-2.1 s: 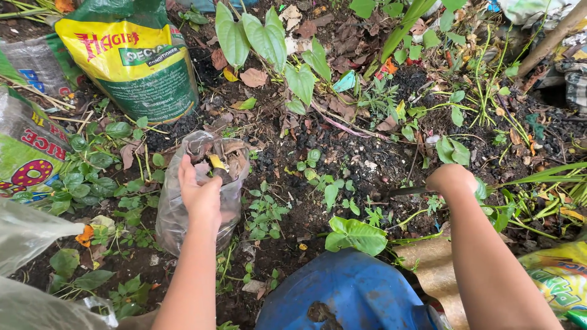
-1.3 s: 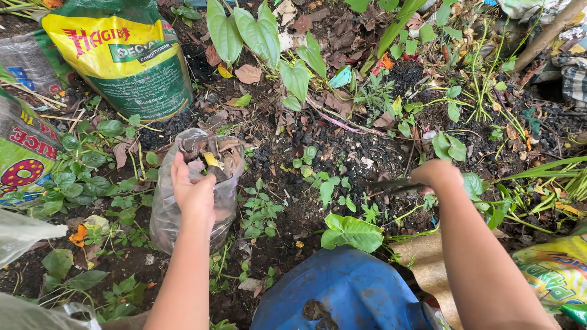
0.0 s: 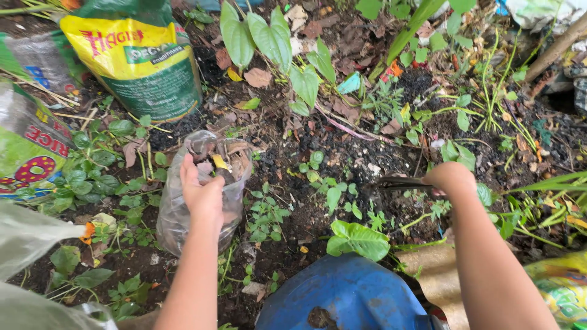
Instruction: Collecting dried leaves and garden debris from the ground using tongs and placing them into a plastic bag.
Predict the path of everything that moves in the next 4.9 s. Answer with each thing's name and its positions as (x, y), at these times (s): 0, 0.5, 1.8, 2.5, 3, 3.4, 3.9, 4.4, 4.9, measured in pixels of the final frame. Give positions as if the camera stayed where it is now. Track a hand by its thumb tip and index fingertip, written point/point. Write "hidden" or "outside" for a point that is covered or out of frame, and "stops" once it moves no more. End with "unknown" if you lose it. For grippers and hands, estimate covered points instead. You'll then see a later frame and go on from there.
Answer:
clear plastic bag of dried leaves: (204, 192) (196, 194) (183, 201) (193, 196) (192, 197) (192, 195) (188, 197) (186, 198) (196, 201)
metal tongs: (408, 184) (379, 146) (265, 152) (377, 186) (372, 188) (378, 171) (285, 143) (271, 119) (248, 120)
left hand: (220, 181)/(191, 155) (215, 180)/(182, 154) (197, 185)/(156, 162) (203, 182)/(166, 158) (201, 184)/(165, 159) (204, 182)/(167, 157) (204, 182)/(167, 158) (187, 178)/(162, 167) (173, 186)/(153, 188)
right hand: (424, 182)/(435, 192) (406, 151)/(413, 155) (314, 151)/(319, 153) (399, 187)/(398, 178) (394, 193)/(387, 183) (401, 176)/(403, 167) (345, 145)/(347, 144) (313, 144)/(319, 153) (242, 181)/(252, 182)

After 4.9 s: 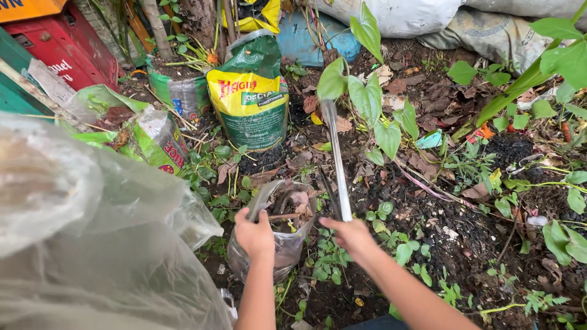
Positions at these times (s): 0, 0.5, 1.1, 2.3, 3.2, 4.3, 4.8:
clear plastic bag of dried leaves: (277, 229) (285, 237) (291, 240) (349, 194) (408, 243) (424, 242) (410, 225)
metal tongs: (337, 165) (349, 154) (367, 145) (511, 107) (557, 140) (560, 148) (563, 143)
left hand: (262, 212)/(245, 210) (253, 210)/(250, 214) (257, 205)/(256, 207) (280, 173)/(284, 172) (380, 214)/(389, 225) (374, 202)/(381, 218) (375, 173)/(376, 182)
right hand: (322, 221)/(330, 222) (328, 218)/(332, 214) (337, 210)/(349, 212) (412, 128)/(416, 126) (459, 189)/(467, 185) (469, 188)/(483, 181) (477, 200)/(490, 200)

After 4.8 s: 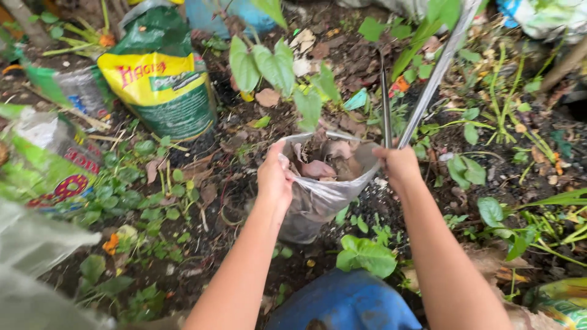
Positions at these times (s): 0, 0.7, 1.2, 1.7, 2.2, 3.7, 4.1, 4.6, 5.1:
clear plastic bag of dried leaves: (321, 183) (312, 145) (271, 157) (206, 125) (195, 178) (179, 189) (175, 182) (131, 207) (150, 214)
metal tongs: (427, 87) (413, 141) (363, 168) (339, 170) (324, 174) (261, 203) (266, 201) (238, 204) (221, 224)
left hand: (279, 142)/(282, 150) (271, 99)/(276, 110) (221, 107)/(229, 107) (148, 95)/(158, 91) (133, 141)/(143, 134) (114, 176)/(130, 180) (102, 182)/(109, 165) (48, 202)/(58, 202) (76, 216)/(78, 204)
right hand: (374, 149)/(384, 147) (416, 169)/(409, 188) (375, 188)/(389, 193) (348, 191)/(365, 190) (338, 194)/(357, 192) (281, 218)/(288, 207) (282, 212)/(299, 201) (250, 211)/(263, 201) (238, 239)/(248, 227)

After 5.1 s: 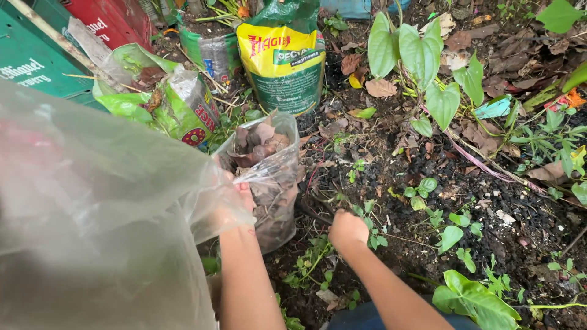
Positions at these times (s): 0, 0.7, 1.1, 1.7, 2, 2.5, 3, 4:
clear plastic bag of dried leaves: (266, 182) (261, 183) (262, 182) (263, 184) (271, 184) (284, 191) (286, 198) (279, 201)
metal tongs: (318, 209) (322, 176) (313, 180) (316, 178) (342, 151) (384, 104) (345, 171) (350, 193)
left hand: (214, 167)/(216, 157) (207, 172)/(213, 172) (203, 173)/(212, 184) (208, 172)/(215, 162) (218, 173)/(226, 170) (246, 163)/(256, 168) (252, 163)/(261, 161) (236, 173)/(240, 172)
right hand: (332, 229)/(343, 220) (337, 194)/(345, 191) (324, 196)/(334, 184) (334, 196)/(337, 186) (363, 174)/(370, 169) (417, 141)/(438, 136) (391, 187)/(404, 175) (376, 212)/(389, 202)

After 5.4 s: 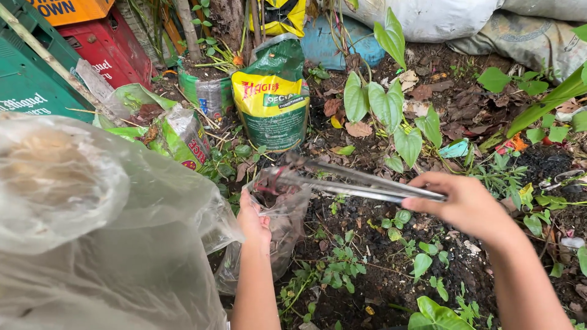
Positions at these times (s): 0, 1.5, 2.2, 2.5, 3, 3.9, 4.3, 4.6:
clear plastic bag of dried leaves: (272, 227) (271, 221) (280, 226) (290, 222) (284, 224) (289, 230) stops
metal tongs: (358, 183) (317, 214) (364, 165) (351, 128) (337, 194) (374, 163) (387, 204) (368, 199)
red string: (268, 187) (268, 187) (315, 164) (314, 136) (310, 202) (305, 185) (292, 207) (286, 201)
left hand: (243, 191)/(251, 193) (229, 195)/(237, 201) (251, 190)/(257, 193) (265, 180)/(274, 180) (250, 189)/(260, 193) (281, 211)/(261, 195) (278, 203)/(262, 194) (274, 197)/(263, 197)
right hand: (401, 206)/(409, 199) (332, 227)/(335, 221) (397, 177)/(407, 178) (401, 156)/(406, 161) (387, 197)/(398, 206) (430, 171)/(450, 177) (436, 221)/(434, 202) (411, 213)/(415, 202)

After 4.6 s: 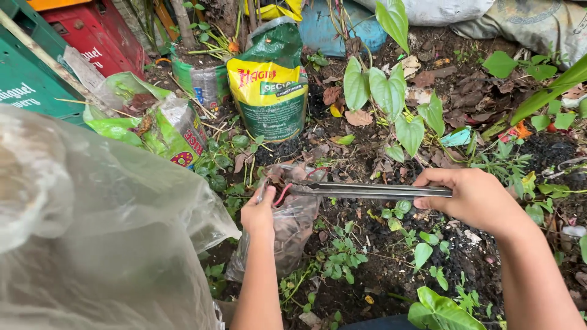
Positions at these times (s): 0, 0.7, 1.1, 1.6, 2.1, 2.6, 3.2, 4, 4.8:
clear plastic bag of dried leaves: (284, 223) (282, 230) (278, 224) (280, 223) (277, 222) (279, 218) (258, 205) (262, 202) (263, 202)
metal tongs: (367, 191) (324, 220) (371, 194) (363, 182) (366, 199) (399, 161) (336, 171) (315, 166) (324, 160)
red string: (283, 193) (289, 209) (283, 200) (283, 183) (299, 185) (287, 156) stops
left hand: (272, 189)/(261, 189) (285, 202)/(271, 189) (263, 195)/(247, 188) (280, 202)/(270, 197) (287, 196)/(271, 191) (257, 194)/(259, 187) (245, 172)/(244, 166) (255, 179)/(255, 172) (263, 176)/(261, 167)
right hand: (411, 205)/(415, 194) (356, 229)/(359, 221) (416, 214)/(420, 199) (394, 205)/(405, 189) (400, 215)/(406, 198) (433, 193)/(447, 190) (350, 188)/(362, 179) (331, 176)/(328, 169) (337, 172)/(348, 168)

